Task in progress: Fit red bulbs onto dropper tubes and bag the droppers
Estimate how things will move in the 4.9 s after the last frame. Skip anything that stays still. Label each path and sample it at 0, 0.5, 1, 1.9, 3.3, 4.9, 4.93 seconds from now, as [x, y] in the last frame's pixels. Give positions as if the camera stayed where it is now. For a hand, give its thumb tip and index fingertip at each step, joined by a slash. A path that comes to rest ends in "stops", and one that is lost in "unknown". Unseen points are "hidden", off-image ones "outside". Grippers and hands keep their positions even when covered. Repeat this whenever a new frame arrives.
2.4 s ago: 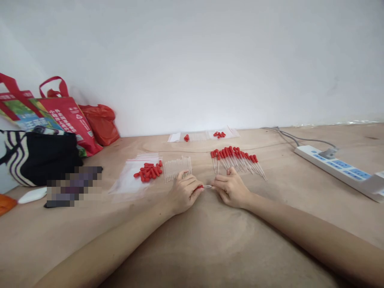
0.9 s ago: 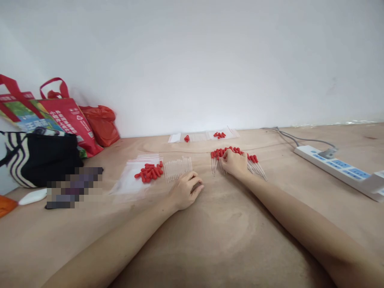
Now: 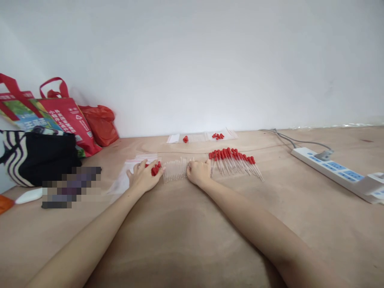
pile of red bulbs: [155, 169] [170, 169] [177, 165] [173, 168] stops
clear zip bag: [127, 175] [141, 174] [144, 173] [147, 173] stops
red bulb: hidden hidden hidden [188, 168] [199, 185] hidden hidden
clear dropper tube: hidden hidden [206, 163] [215, 159] [207, 185] [226, 163] [226, 163]
left hand: [165, 168]/[159, 161] [176, 169]/[175, 161] [184, 162]/[179, 157] [191, 168]/[191, 161] [201, 187]/[203, 188] [196, 185]/[199, 184] [197, 185]/[199, 184]
right hand: [189, 167]/[191, 169] [198, 170]/[200, 172] [209, 167]/[210, 168] [222, 166]/[216, 162] [220, 184]/[210, 184] [226, 159]/[228, 161] [223, 159]/[225, 162]

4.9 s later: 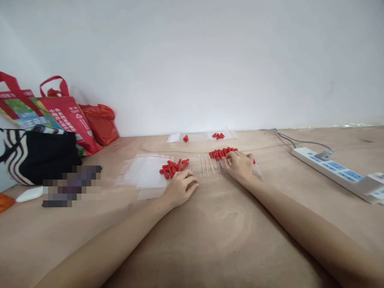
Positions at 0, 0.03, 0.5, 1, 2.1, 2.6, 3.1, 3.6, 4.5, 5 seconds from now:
red bulb: hidden hidden hidden [189, 154] [196, 181] [197, 185] [198, 186] [196, 178] [206, 155] [203, 155]
clear dropper tube: hidden hidden hidden [212, 156] [207, 182] [205, 184] [206, 185] [203, 179] [207, 163] [207, 164]
left hand: [196, 184]/[199, 183] [196, 184]/[198, 183] [189, 162]/[185, 161] [188, 157]/[186, 159] [199, 184]/[200, 184] [200, 185]/[200, 188] [202, 187]/[201, 189] [198, 180]/[199, 179] [197, 184]/[196, 186] [187, 165]/[184, 164]
right hand: [226, 158]/[228, 160] [223, 159]/[225, 161] [209, 161]/[212, 164] [214, 160]/[216, 162] [213, 184]/[210, 185] [213, 184]/[207, 185] [210, 185]/[206, 187] [209, 182]/[207, 183] [207, 160]/[210, 161] [204, 164]/[207, 167]

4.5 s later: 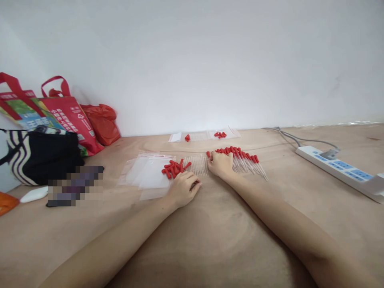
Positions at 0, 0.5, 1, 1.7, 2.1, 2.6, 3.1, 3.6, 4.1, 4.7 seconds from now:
red bulb: hidden hidden [190, 153] [198, 183] [198, 181] [198, 185] [200, 190] [200, 182] [212, 151] hidden
clear dropper tube: hidden hidden [212, 160] [212, 180] [210, 181] [209, 184] [211, 188] [209, 182] [215, 158] hidden
left hand: [200, 184]/[199, 185] [189, 165]/[186, 164] [194, 157]/[192, 157] [202, 186]/[197, 182] [202, 184]/[204, 181] [203, 186]/[205, 188] [207, 191]/[207, 192] [204, 185]/[202, 178] [199, 184]/[196, 187] [199, 184]/[197, 186]
right hand: [210, 159]/[212, 160] [207, 163]/[210, 166] [214, 162]/[216, 165] [219, 182]/[215, 182] [217, 185]/[211, 184] [221, 183]/[211, 184] [216, 188]/[211, 190] [216, 182]/[212, 183] [214, 157]/[217, 157] [205, 163]/[208, 164]

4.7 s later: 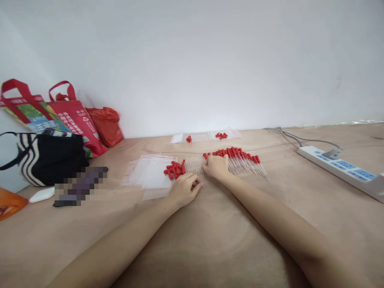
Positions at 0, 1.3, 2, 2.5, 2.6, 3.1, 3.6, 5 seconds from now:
clear dropper tube: hidden [216, 177] [211, 179] [211, 184] [211, 184] [211, 186] [210, 185] hidden
left hand: [201, 184]/[198, 186] [203, 183]/[201, 181] [202, 181]/[204, 180] [203, 184]/[205, 186] [204, 184]/[205, 187] [206, 187]/[204, 190] [206, 186]/[205, 187] [207, 189]/[212, 186]
right hand: [206, 163]/[209, 165] [221, 178]/[220, 180] [218, 182]/[217, 183] [219, 183]/[216, 185] [219, 183]/[216, 185] [217, 185]/[216, 189] [213, 185]/[213, 188] [205, 161]/[206, 163]

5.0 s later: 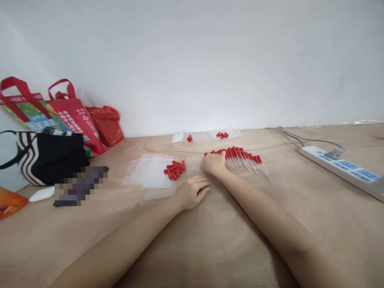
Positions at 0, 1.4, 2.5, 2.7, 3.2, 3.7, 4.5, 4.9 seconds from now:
red bulb: hidden [203, 180] [204, 186] [204, 185] [206, 188] [204, 180] [213, 153] hidden
clear dropper tube: hidden [213, 176] [213, 183] [213, 184] [213, 187] [213, 180] [216, 161] hidden
left hand: [209, 188]/[213, 186] [206, 182]/[206, 181] [206, 185]/[207, 189] [207, 186]/[207, 189] [209, 189]/[208, 191] [204, 182]/[205, 179] [207, 189]/[209, 192] [187, 168]/[182, 171]
right hand: [207, 161]/[208, 162] [223, 178]/[221, 180] [226, 181]/[219, 184] [225, 183]/[219, 185] [219, 187]/[216, 190] [219, 180]/[222, 184] [212, 158]/[215, 159] [204, 164]/[207, 167]

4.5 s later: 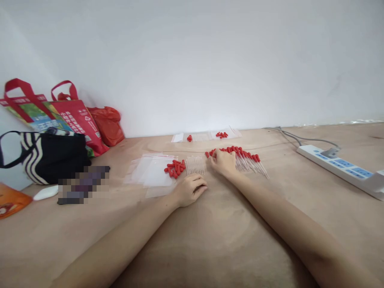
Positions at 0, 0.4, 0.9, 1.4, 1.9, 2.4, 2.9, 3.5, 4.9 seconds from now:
red bulb: hidden hidden hidden [179, 163] [190, 170] [199, 177] [200, 176] [203, 181] [213, 152]
clear dropper tube: hidden hidden hidden [211, 164] [220, 172] [213, 177] [213, 176] [212, 181] [217, 159]
left hand: [206, 187]/[208, 190] [186, 167]/[182, 170] [182, 169]/[180, 165] [180, 164]/[180, 161] [195, 173]/[194, 171] [205, 181]/[195, 176] [206, 178]/[196, 174] [206, 181]/[209, 183] [203, 185]/[198, 187]
right hand: [211, 158]/[215, 159] [203, 163]/[206, 166] [200, 165]/[204, 168] [214, 165]/[214, 165] [227, 177]/[221, 175] [221, 180]/[219, 181] [221, 179]/[218, 179] [222, 182]/[217, 183] [213, 159]/[214, 158]

